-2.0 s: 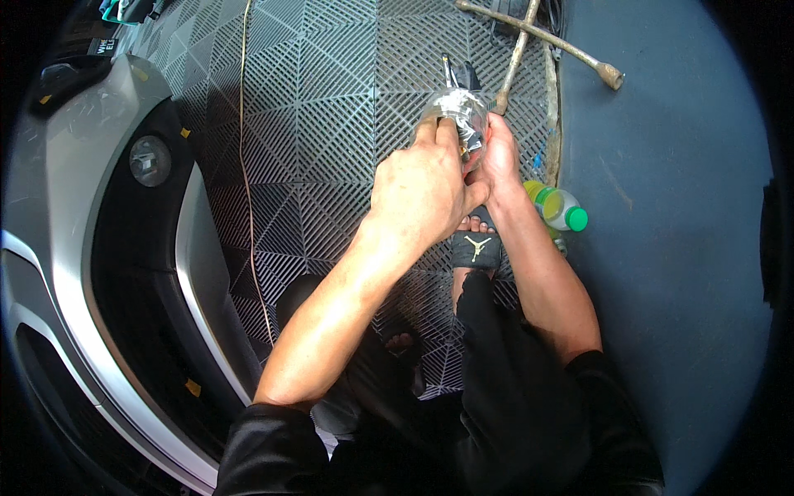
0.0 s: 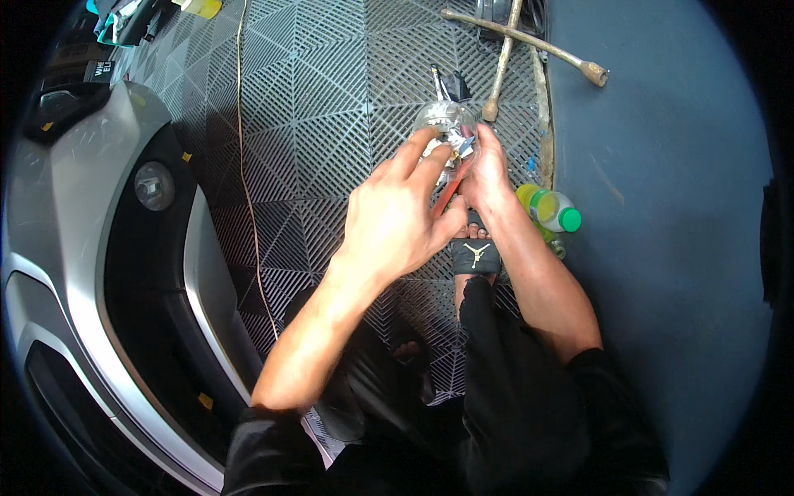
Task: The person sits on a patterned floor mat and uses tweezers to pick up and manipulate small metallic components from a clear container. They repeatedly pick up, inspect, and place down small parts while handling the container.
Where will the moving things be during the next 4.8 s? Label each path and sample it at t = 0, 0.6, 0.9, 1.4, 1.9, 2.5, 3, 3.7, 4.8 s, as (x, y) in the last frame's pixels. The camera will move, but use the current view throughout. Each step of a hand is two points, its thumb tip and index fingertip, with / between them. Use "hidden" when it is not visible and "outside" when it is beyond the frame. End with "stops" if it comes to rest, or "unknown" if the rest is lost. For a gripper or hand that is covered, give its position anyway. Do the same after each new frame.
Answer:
clear plastic container of small metal parts: (445, 134) (445, 130) (448, 130) (449, 136) (450, 135) (449, 137) (436, 143) (451, 123) (466, 126)
orange plastic scraper: (452, 188) (459, 179) (461, 176) (456, 185) (452, 193) (450, 195) (454, 190) (481, 169) (452, 210)
left hand: (454, 201)/(444, 150) (465, 197)/(440, 131) (472, 190)/(437, 131) (458, 181)/(439, 135) (423, 141)/(413, 125) (404, 131)/(388, 120) (413, 151)/(401, 136) (432, 131)/(423, 124) (412, 155)/(410, 156)
right hand: (476, 122)/(452, 119) (473, 119)/(453, 123) (472, 120)/(450, 120) (477, 125)/(451, 119) (479, 124)/(448, 118) (476, 124)/(451, 119) (467, 129)/(452, 138) (484, 116)/(481, 112) (446, 189)/(446, 190)

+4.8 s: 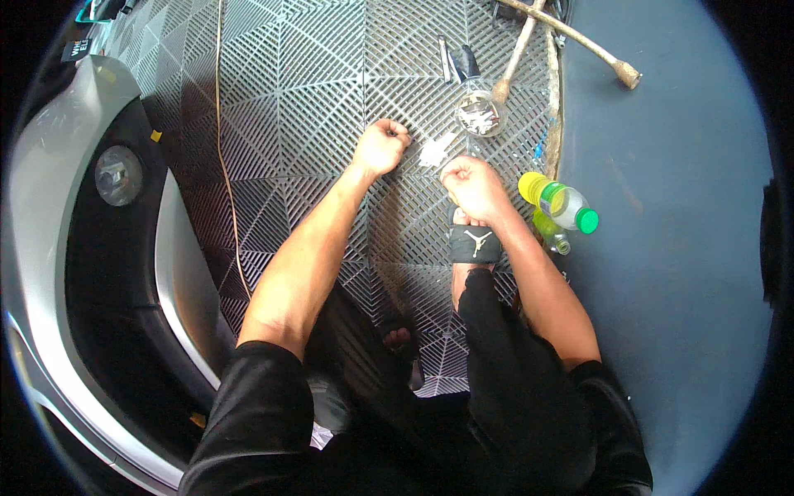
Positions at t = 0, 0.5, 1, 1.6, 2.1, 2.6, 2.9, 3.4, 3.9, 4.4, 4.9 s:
orange plastic scraper: (452, 198) (517, 197) (512, 182) (476, 205) (489, 212) (497, 211) (510, 177) (505, 174) (499, 184) (506, 198) (514, 214)
small strip of silver wheel weights: (432, 150) (434, 149) (435, 151) (463, 130) (478, 116) (490, 114) (511, 93) (502, 95) (485, 120) (458, 156) (473, 136)
small strip of silver wheel weights: (429, 159) (429, 159) (429, 159) (429, 159) (429, 159) (429, 159) (429, 159) (431, 157) (431, 156) (450, 150) (471, 127)
left hand: (410, 135)/(406, 136) (427, 162)/(410, 153) (433, 161)/(414, 149) (425, 101)/(465, 99) (478, 124)/(493, 73) (482, 112)/(499, 73) (438, 121)/(438, 116) (425, 161)/(424, 146) (429, 168)/(421, 163) (447, 148)/(452, 140) (467, 130)/(468, 136)
right hand: (447, 175)/(446, 176) (446, 164)/(455, 156) (440, 158)/(451, 148) (473, 140)/(459, 127) (493, 143)/(472, 122) (510, 134)/(490, 120) (517, 101)/(509, 99) (498, 104)/(499, 106) (488, 123)/(485, 121) (461, 158)/(457, 163) (480, 137)/(474, 143)

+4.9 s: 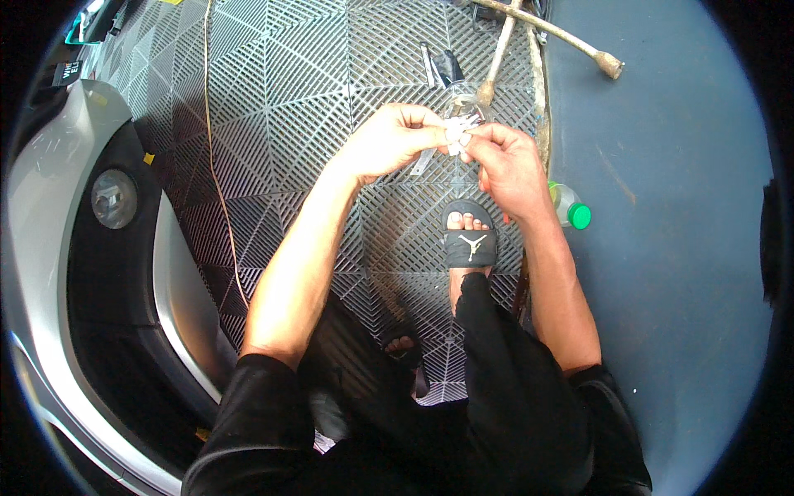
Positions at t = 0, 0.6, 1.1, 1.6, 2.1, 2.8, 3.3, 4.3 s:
orange plastic scraper: (505, 216) (484, 206) (482, 213) (496, 187) stops
small strip of silver wheel weights: (459, 140) (467, 129) (477, 127) (494, 111) (510, 115) stops
small strip of silver wheel weights: (455, 131) (467, 123) (477, 122) (493, 110) (510, 114) (518, 120) stops
steel utility knife blade: (423, 160) (423, 160) (423, 160) (433, 146) (433, 153) stops
left hand: (451, 135)/(454, 141) (452, 100)/(469, 115) (466, 105)/(475, 117) (432, 161)/(414, 157) (434, 127)/(430, 123) (460, 137)/(459, 128) (464, 137)/(461, 129) (468, 119)/(460, 124)
right hand: (465, 140)/(461, 147) (482, 133)/(463, 138) (490, 132)/(470, 136) (501, 118)/(492, 118) (508, 123)/(508, 125) (516, 130)/(516, 129) (521, 126)/(518, 127) (512, 128)/(512, 127)

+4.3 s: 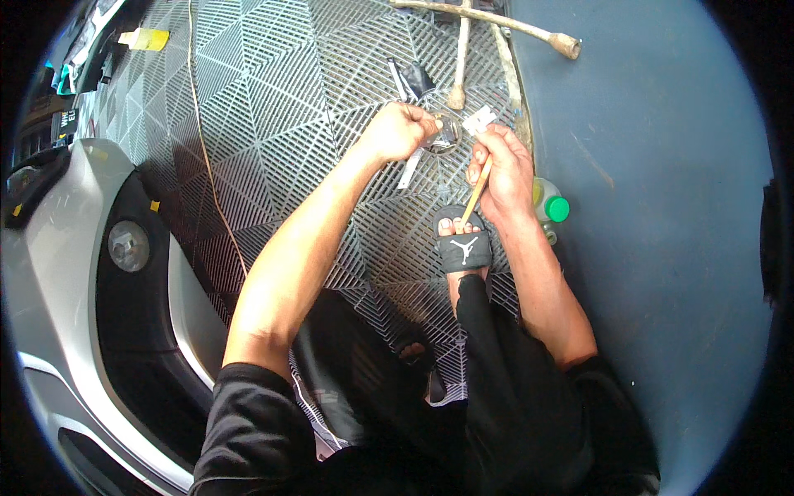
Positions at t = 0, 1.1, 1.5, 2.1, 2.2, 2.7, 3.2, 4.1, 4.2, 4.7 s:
orange plastic scraper: (478, 190) (469, 192) (476, 209) (464, 221) (463, 221) (462, 225) (461, 226) (461, 208) (461, 205) (470, 194)
steel utility knife blade: (438, 125) (437, 126) (442, 133) (465, 168) (464, 171) (464, 179) (468, 185) (452, 160) (446, 159) (434, 147)
left hand: (441, 127)/(435, 132) (414, 114)/(433, 128) (419, 124)/(432, 134) (447, 156)/(465, 164) (443, 159)/(467, 165) (453, 164)/(466, 176) (467, 169)/(470, 182) (429, 142)/(444, 162) (426, 139)/(440, 164) (425, 157)/(432, 161)
right hand: (480, 130)/(480, 129) (462, 132)/(462, 131) (448, 133)/(447, 134) (506, 162)/(405, 125) (504, 162)/(405, 126) (491, 167)/(406, 129) (486, 142)/(410, 130) (460, 136)/(419, 122) (458, 138)/(427, 123) (458, 122)/(442, 127)

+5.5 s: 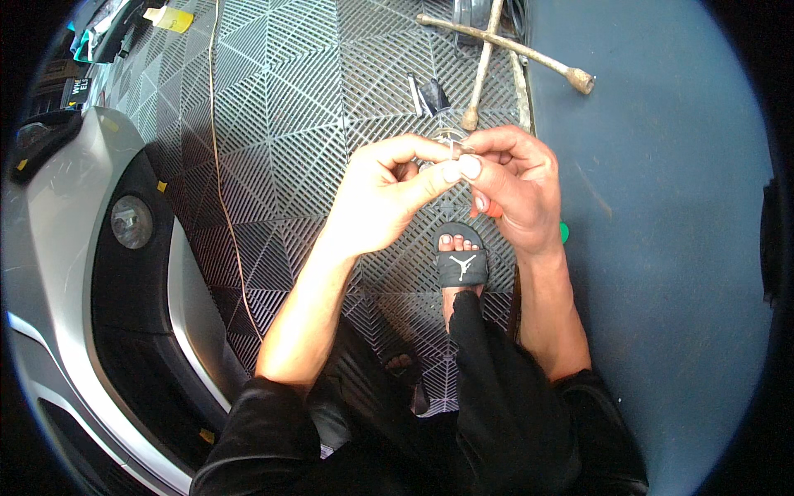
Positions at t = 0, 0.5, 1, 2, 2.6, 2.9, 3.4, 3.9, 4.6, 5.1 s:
orange plastic scraper: (484, 207) (515, 185) (495, 198) hidden (530, 219) (529, 211) (528, 198) (527, 202) stops
steel utility knife blade: (457, 155) (525, 118) (496, 131) (457, 149) (442, 162) (440, 168) (434, 173) (437, 194) (436, 168) (439, 174)
steel utility knife blade: hidden (419, 181) (422, 173) (391, 163) (393, 161) (401, 166) (413, 165) stops
left hand: (456, 171)/(452, 158) (416, 176)/(402, 179) (420, 185)/(406, 183) (396, 176)/(386, 183) (397, 176)/(388, 180) (405, 181)/(396, 184) (418, 179)/(409, 183) stops
right hand: (465, 159)/(461, 146) (540, 113)/(535, 105) (504, 132)/(510, 130) (460, 150)/(467, 150) (455, 163)/(457, 162) (454, 164)/(454, 165) (447, 168)/(449, 166) (452, 189)/(453, 188) (449, 174)/(454, 173) (450, 176)/(454, 174)

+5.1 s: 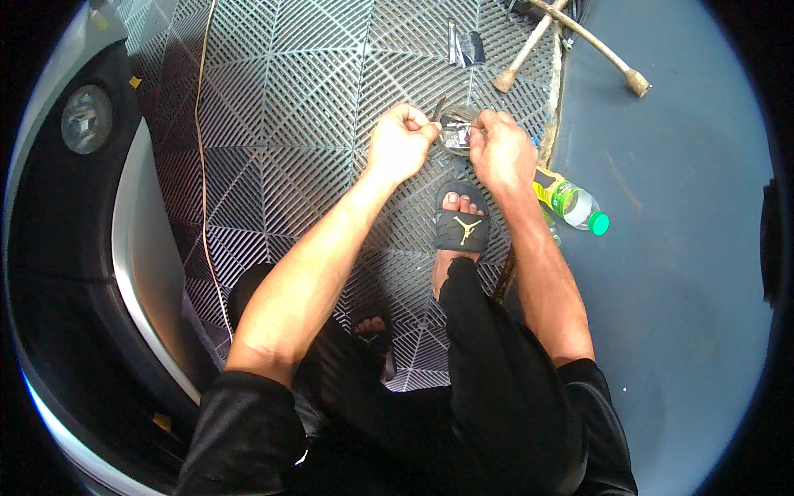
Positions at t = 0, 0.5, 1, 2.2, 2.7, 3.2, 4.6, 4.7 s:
orange plastic scraper: (548, 184) (550, 183) (551, 181) (556, 196) (532, 207) (535, 211) (530, 216) (529, 217)
steel utility knife blade: (463, 126) (464, 125) (465, 124) (476, 117) (515, 107) (522, 113) (512, 122) (511, 123)
steel utility knife blade: (438, 110) (440, 112) (439, 114) (443, 120) hidden hidden (456, 122) (457, 122)
left hand: (437, 128)/(426, 129) (438, 130)/(427, 132) (438, 132)/(427, 133) (433, 125)/(422, 123) (459, 124)/(460, 115) (449, 146)/(464, 137) (445, 149)/(454, 133) (446, 149)/(457, 133)
right hand: (475, 131)/(479, 130) (476, 130)/(481, 129) (484, 130)/(483, 131) (495, 119)/(495, 121) (528, 112)/(529, 114) (537, 122)/(536, 126) (527, 132)/(526, 135) (525, 133)/(524, 132)

